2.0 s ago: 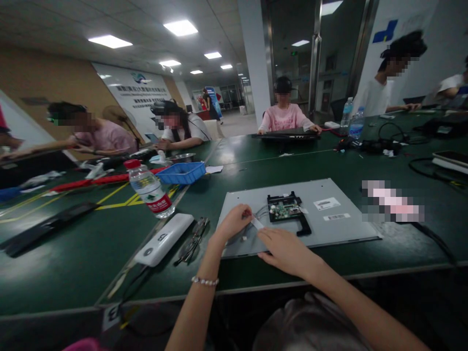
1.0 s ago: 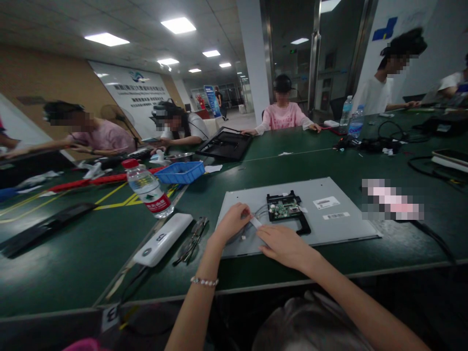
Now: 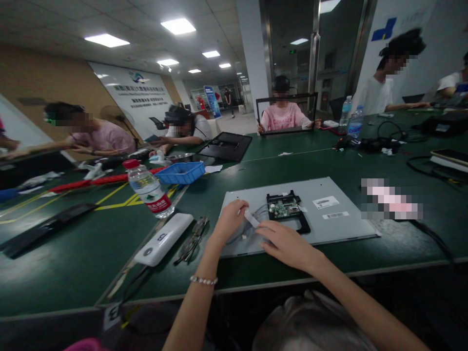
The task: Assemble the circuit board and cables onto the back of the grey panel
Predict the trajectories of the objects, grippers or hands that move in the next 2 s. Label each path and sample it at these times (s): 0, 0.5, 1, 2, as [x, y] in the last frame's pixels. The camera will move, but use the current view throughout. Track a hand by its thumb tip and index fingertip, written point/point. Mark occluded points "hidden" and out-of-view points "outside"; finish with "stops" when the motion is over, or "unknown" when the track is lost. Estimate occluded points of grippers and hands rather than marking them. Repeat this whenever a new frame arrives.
right hand: [263, 246]/[254, 234] [309, 204]/[303, 201] [307, 204]/[307, 206] [288, 193]/[286, 195]

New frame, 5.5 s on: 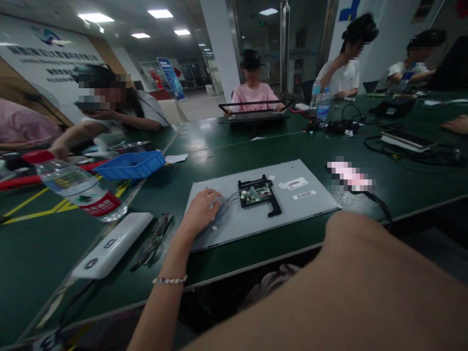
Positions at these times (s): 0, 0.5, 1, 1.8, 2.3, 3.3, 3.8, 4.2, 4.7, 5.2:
short white tape strip: [284, 185] [284, 185] [284, 185] [284, 185] [284, 185] [284, 185] [284, 185] [284, 185] [280, 189] [274, 189]
left hand: [220, 202]/[224, 197] [220, 199]/[223, 194] [215, 200]/[220, 194] [245, 186]/[243, 173] [246, 191]/[242, 180] [246, 191]/[243, 180] [247, 191]/[243, 180] [247, 191]/[243, 179] [260, 196]/[264, 186] [265, 200]/[268, 191]

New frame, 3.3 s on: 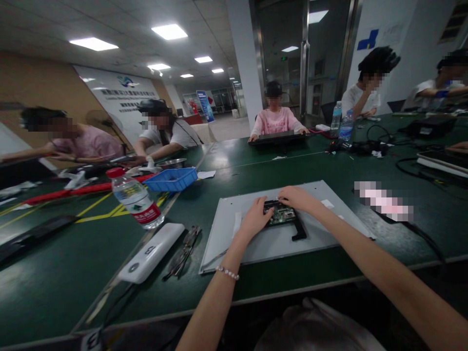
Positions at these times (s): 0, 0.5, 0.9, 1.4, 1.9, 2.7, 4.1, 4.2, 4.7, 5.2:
long white tape strip: [237, 223] [237, 223] [237, 223] [237, 223] [237, 223] [237, 223] [238, 227] [238, 228] [247, 221] [247, 228]
short white tape strip: [309, 205] [309, 205] [309, 205] [306, 208] [300, 207] [300, 213] [306, 209] stops
left hand: [272, 208]/[269, 197] [272, 208]/[268, 197] [272, 208]/[268, 196] [286, 214]/[289, 204] [291, 218]/[294, 209] [293, 221]/[300, 212] [241, 218]/[244, 215] [240, 216]/[242, 217] [242, 208]/[242, 209] [242, 226]/[244, 220]
right hand: [281, 200]/[280, 201] [287, 199]/[284, 200] [294, 193]/[289, 193] [310, 208]/[307, 205] [302, 206]/[299, 206] [300, 211]/[296, 210] [308, 203]/[306, 204] [307, 202]/[306, 203] [280, 221]/[271, 213] [253, 259]/[248, 244]

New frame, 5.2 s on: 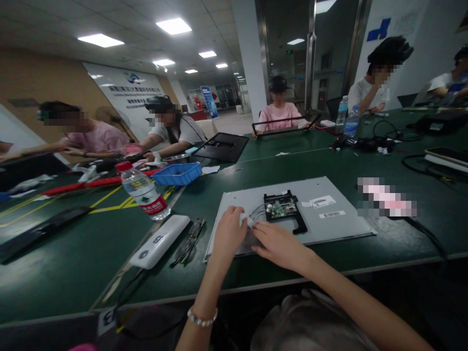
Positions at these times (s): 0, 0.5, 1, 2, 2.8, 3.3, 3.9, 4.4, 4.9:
left hand: [244, 219]/[246, 213] [249, 227]/[252, 222] [253, 228]/[251, 220] [280, 210]/[279, 198] [289, 205]/[292, 202] [286, 200]/[287, 197] [247, 205]/[242, 200] [242, 212]/[247, 212] [242, 203]/[244, 201]
right hand: [254, 249]/[249, 235] [255, 262]/[250, 237] [258, 265]/[254, 241] [315, 204]/[313, 201] [309, 205]/[305, 205] [309, 200]/[304, 200] stops

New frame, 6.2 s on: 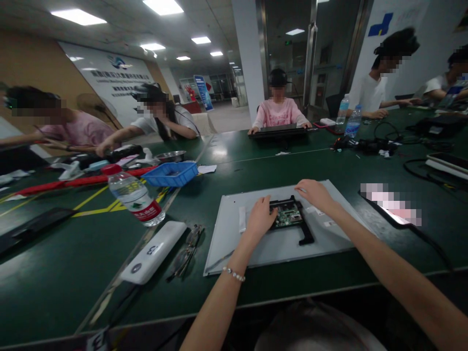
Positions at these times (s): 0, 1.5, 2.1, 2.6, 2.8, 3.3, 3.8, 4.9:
left hand: [275, 208]/[272, 196] [286, 227]/[273, 195] [287, 227]/[273, 196] [287, 226]/[273, 196] [287, 226]/[273, 195] [287, 225]/[273, 194] [288, 216]/[280, 194] [301, 223]/[309, 215]
right hand: [297, 192]/[294, 192] [277, 196]/[275, 197] [279, 200]/[277, 201] [280, 200]/[277, 201] [279, 201]/[276, 202] [283, 197]/[279, 196] [314, 207]/[310, 203] [307, 212]/[304, 213]

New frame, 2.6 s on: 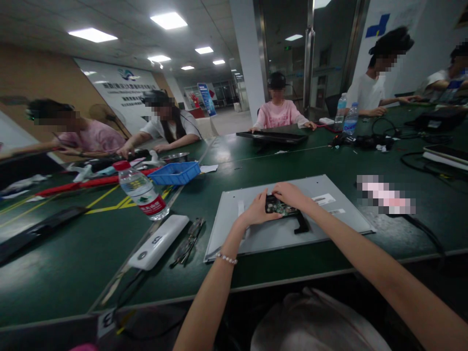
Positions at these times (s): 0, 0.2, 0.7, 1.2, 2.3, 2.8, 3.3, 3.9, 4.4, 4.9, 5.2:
left hand: [281, 217]/[269, 189] [281, 217]/[269, 189] [281, 215]/[269, 188] [281, 206]/[275, 187] [293, 212]/[301, 204] [293, 214]/[301, 207] [292, 217]/[301, 206] [292, 217]/[302, 209] [269, 198]/[275, 190] [241, 205]/[243, 198] [235, 197]/[236, 196]
right hand: [275, 193]/[273, 195] [274, 194]/[272, 195] [278, 190]/[275, 189] [308, 199]/[305, 195] [300, 203]/[298, 204] [302, 205]/[298, 206] [304, 206]/[300, 205] [304, 207]/[300, 206] [304, 203]/[301, 204] [302, 199]/[299, 201] [300, 198]/[298, 201]

